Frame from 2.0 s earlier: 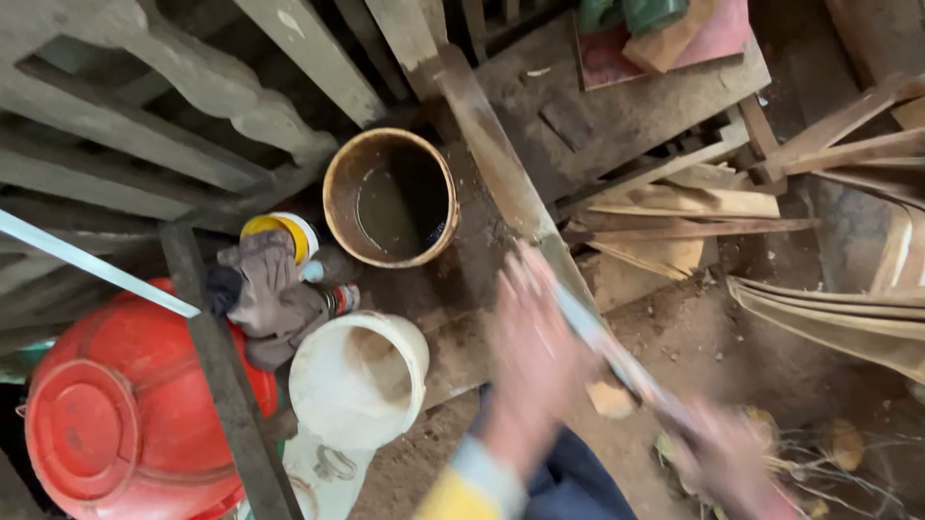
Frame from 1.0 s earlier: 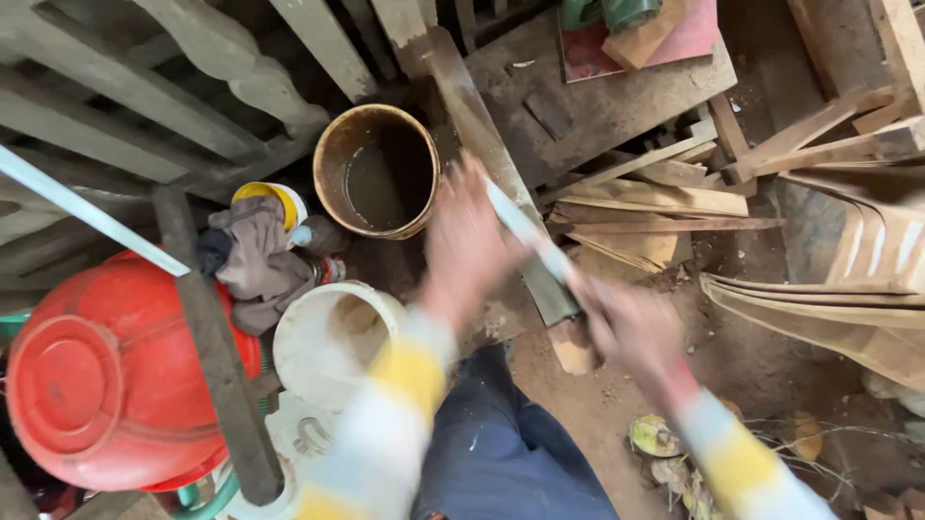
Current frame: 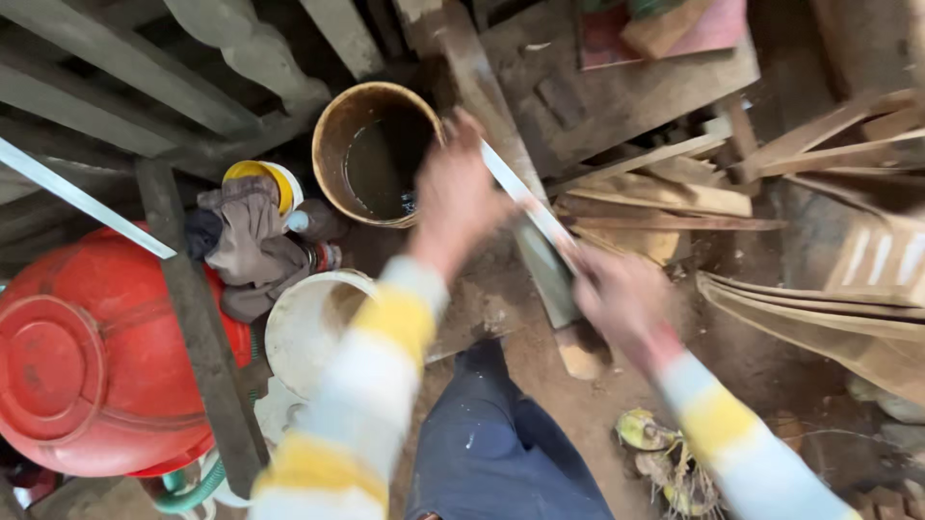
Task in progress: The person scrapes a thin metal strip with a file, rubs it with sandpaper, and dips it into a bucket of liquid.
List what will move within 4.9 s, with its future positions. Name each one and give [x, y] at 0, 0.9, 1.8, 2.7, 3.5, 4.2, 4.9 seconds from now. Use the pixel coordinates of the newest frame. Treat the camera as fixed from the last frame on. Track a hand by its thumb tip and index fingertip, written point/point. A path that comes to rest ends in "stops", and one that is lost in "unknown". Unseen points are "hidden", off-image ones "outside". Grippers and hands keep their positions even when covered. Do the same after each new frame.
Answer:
long thin metal blade: [532, 208] [555, 248] [596, 308] [534, 194] [610, 375] [621, 388] [626, 389]
left hand: [524, 206]/[457, 117] [550, 249]/[479, 161] [581, 311]/[526, 227] [525, 186]/[451, 97] [617, 381]/[545, 277] [623, 379]/[543, 275] [623, 391]/[550, 290]
right hand: [588, 281]/[573, 261] [603, 316]/[594, 306] [645, 387]/[633, 356] [572, 237]/[553, 214] [669, 451]/[643, 409] [675, 447]/[652, 414] [672, 456]/[651, 420]

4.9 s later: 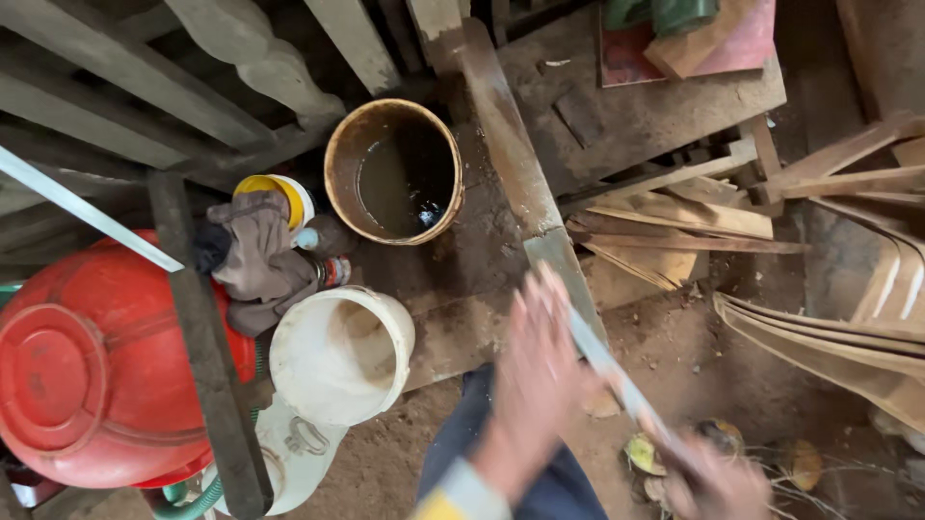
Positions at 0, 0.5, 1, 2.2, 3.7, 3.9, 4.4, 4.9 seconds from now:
long thin metal blade: [617, 380] [600, 365] [543, 217] [536, 197] [626, 410] [567, 255] [619, 383] [596, 347]
left hand: [614, 382]/[544, 276] [605, 366]/[530, 264] [535, 220]/[469, 124] [535, 189]/[470, 92] [630, 416]/[560, 302] [550, 256]/[488, 161] [614, 371]/[541, 266] [586, 345]/[520, 249]
right hand: [660, 449]/[641, 412] [650, 448]/[628, 401] [594, 283]/[579, 256] [581, 255]/[564, 233] [674, 490]/[651, 443] [620, 329]/[606, 302] [648, 420]/[624, 381] [644, 412]/[629, 384]

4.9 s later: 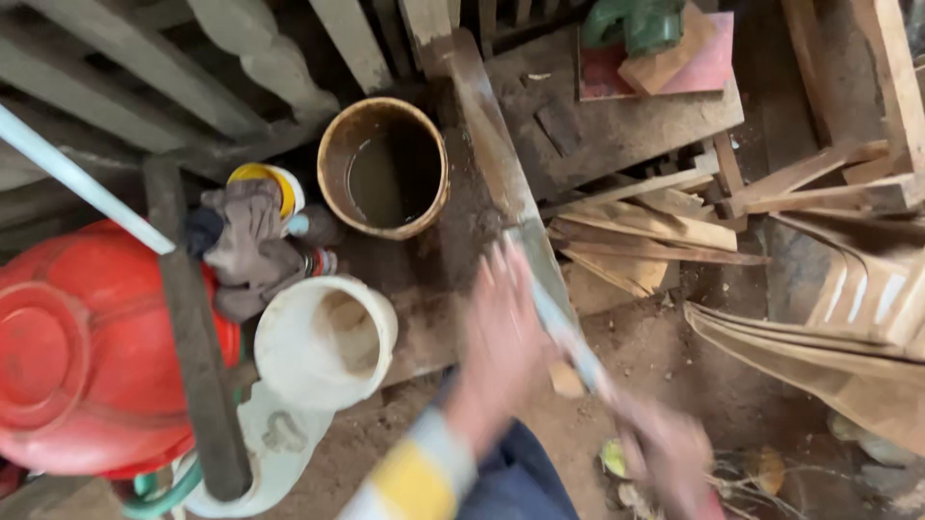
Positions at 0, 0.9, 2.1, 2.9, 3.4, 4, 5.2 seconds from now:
long thin metal blade: [580, 355] [555, 275] [579, 305] [566, 287] [566, 293] [570, 302] [624, 361]
left hand: [569, 352]/[509, 255] [536, 254]/[477, 178] [490, 200]/[516, 200] [477, 155]/[483, 174] [494, 165]/[495, 174] [491, 175]/[499, 186] [620, 264]/[596, 219]
right hand: [625, 423]/[611, 394] [596, 341]/[589, 319] [654, 345]/[603, 340] [639, 355]/[596, 342] [623, 378]/[594, 333] [633, 377]/[596, 343] [651, 433]/[630, 382]

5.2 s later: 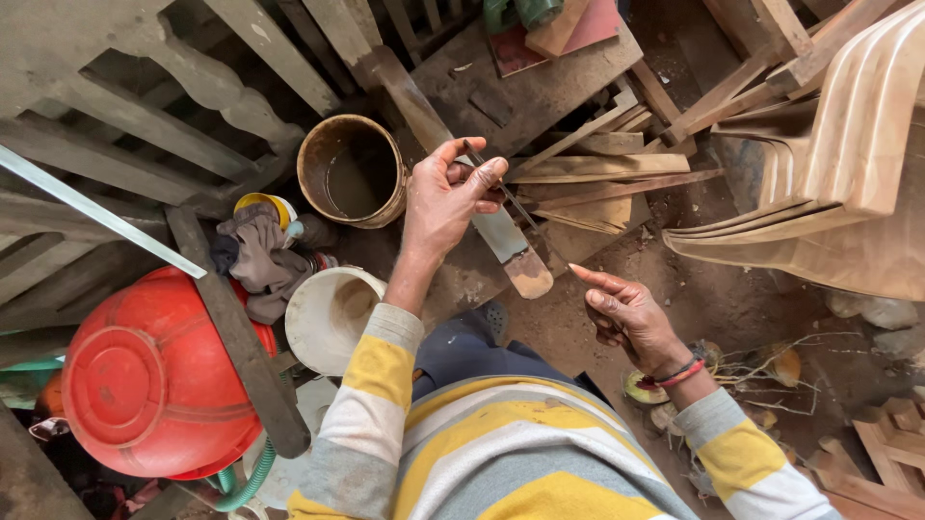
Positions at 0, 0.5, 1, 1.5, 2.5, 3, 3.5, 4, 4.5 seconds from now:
long thin metal blade: [546, 243] [545, 249] [544, 242] [537, 240] [532, 239] stops
left hand: [500, 162]/[486, 144] [490, 169]/[479, 138] [481, 170]/[475, 135] [475, 164]/[480, 141] [460, 153]/[472, 143] [458, 160]/[464, 137] [448, 165]/[453, 125] [455, 162]/[459, 145] [440, 160]/[453, 139]

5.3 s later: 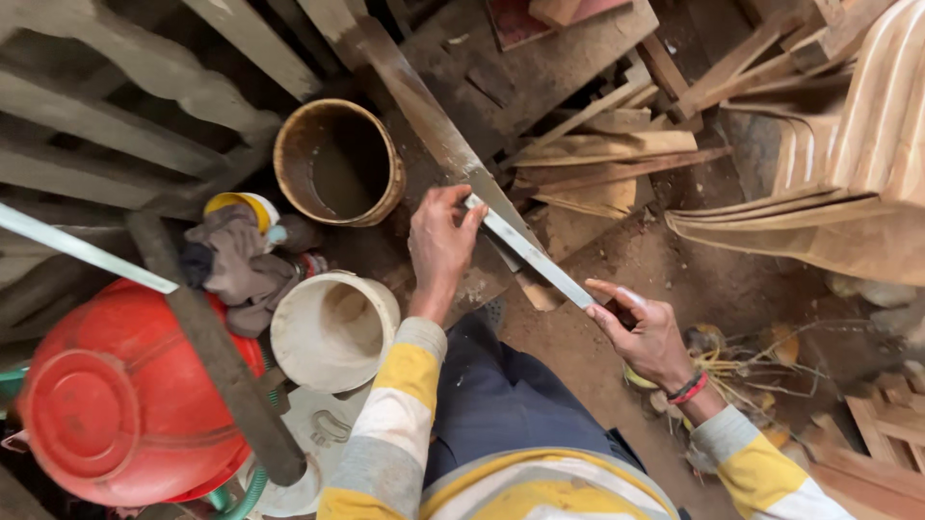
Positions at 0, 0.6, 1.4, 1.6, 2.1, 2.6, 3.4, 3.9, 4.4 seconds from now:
long thin metal blade: [546, 267] [532, 264] [548, 277] [514, 242] [550, 248] [527, 241] [543, 245] [517, 225] [556, 250]
left hand: [480, 209]/[467, 192] [534, 244]/[473, 197] [539, 249]/[470, 197] [508, 235]/[444, 187] [537, 229]/[476, 180] [526, 230]/[463, 176] [531, 225]/[474, 161] [509, 207]/[454, 147] [539, 227]/[488, 166]
right hand: [593, 312]/[588, 287] [572, 322]/[557, 298] [596, 318]/[565, 296] [570, 297]/[548, 275] [605, 308]/[570, 273] [583, 292]/[557, 268] [578, 299]/[560, 271] [562, 277]/[540, 254] [596, 302]/[579, 278]

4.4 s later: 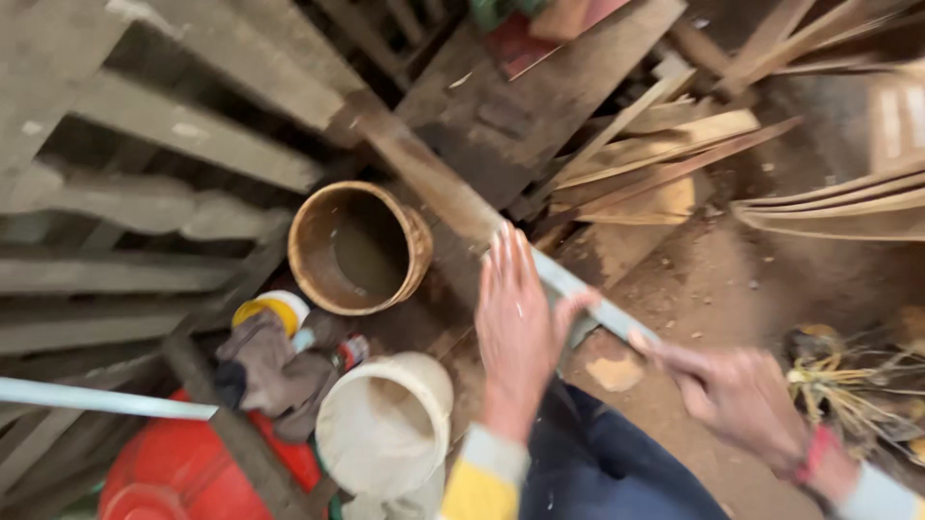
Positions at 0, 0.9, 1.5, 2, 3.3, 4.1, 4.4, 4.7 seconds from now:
long thin metal blade: [601, 311] [545, 285] [535, 276] [553, 290] [550, 281] [536, 283] [565, 293] [599, 329]
left hand: [574, 288]/[496, 229] [540, 281]/[459, 225] [529, 268]/[445, 211] [546, 282]/[465, 222] [530, 270]/[454, 212] [529, 268]/[446, 214] [553, 282]/[470, 219] [579, 305]/[496, 242]
right hand: [667, 363]/[638, 336] [624, 338]/[584, 309] [610, 332]/[582, 310] [633, 345]/[592, 315] [624, 339]/[590, 310] [602, 334]/[571, 310] [645, 356]/[609, 324] [650, 377]/[616, 348]

